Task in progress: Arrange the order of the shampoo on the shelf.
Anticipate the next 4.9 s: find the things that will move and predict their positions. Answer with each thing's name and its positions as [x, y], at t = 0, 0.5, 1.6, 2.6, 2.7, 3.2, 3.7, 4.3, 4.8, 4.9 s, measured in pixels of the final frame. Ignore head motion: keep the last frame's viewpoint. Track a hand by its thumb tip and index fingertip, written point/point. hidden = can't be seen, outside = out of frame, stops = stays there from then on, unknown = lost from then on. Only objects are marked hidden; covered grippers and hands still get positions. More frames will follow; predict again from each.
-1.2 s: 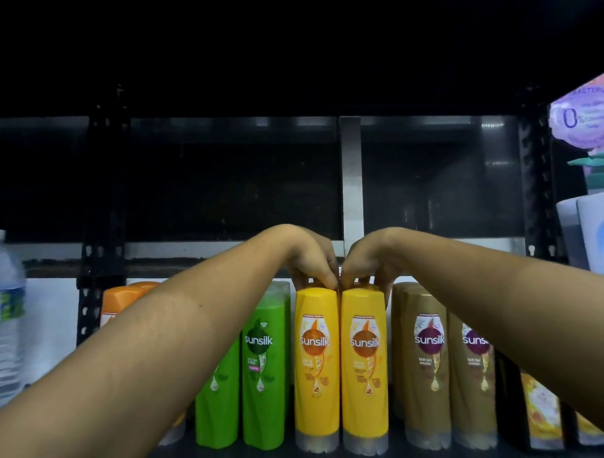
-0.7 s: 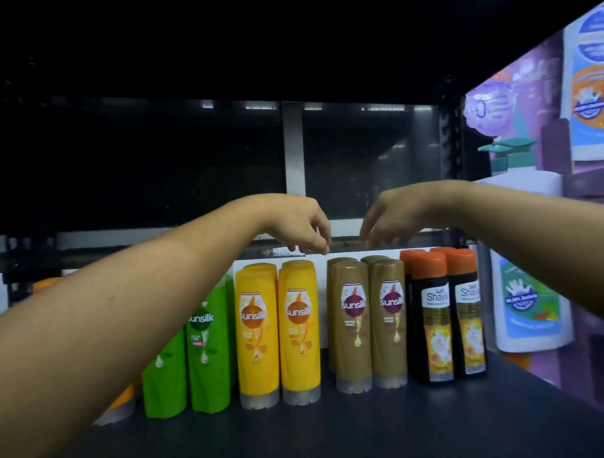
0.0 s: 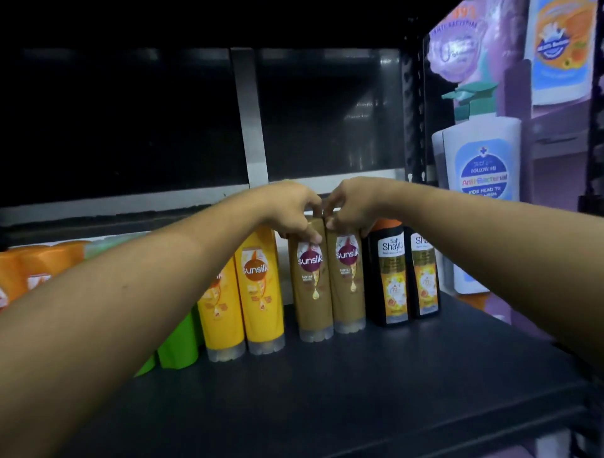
left hand: [323, 238]/[319, 213] [319, 230]/[312, 209] [311, 202]/[311, 205] [396, 214]/[391, 195] [396, 214]/[390, 191] [408, 226]/[402, 204] [406, 223]/[400, 205] [386, 190]/[383, 188] [382, 205]/[381, 203] [380, 206]/[380, 203]
right hand: [328, 224]/[322, 213] [318, 214]/[317, 211] [328, 195]/[325, 196] [462, 205]/[442, 196] [451, 208]/[435, 195] [408, 213]/[399, 202] [406, 212]/[399, 200] [408, 189]/[404, 188] [389, 206]/[395, 205] [386, 204]/[393, 202]

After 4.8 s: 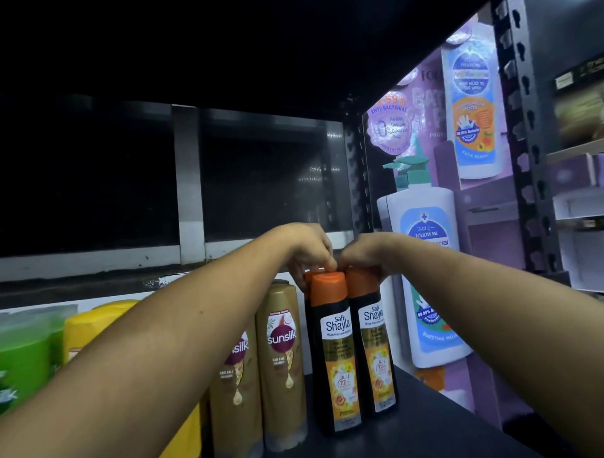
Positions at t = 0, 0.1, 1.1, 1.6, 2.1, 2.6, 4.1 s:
brown Sunsilk bottle: [236, 387] [236, 387] [236, 387] [236, 387] [236, 387] [236, 387] [230, 372]
left hand: [328, 273]/[328, 270] [326, 273]/[327, 270] [349, 349]/[332, 339] [351, 408]/[324, 377] [345, 404]/[320, 405] outside [236, 422]/[206, 378]
right hand: [337, 274]/[344, 272] [334, 272]/[342, 268] [383, 341]/[400, 311] [381, 403]/[382, 359] [379, 399]/[386, 373] outside/[320, 445] [272, 425]/[302, 353]

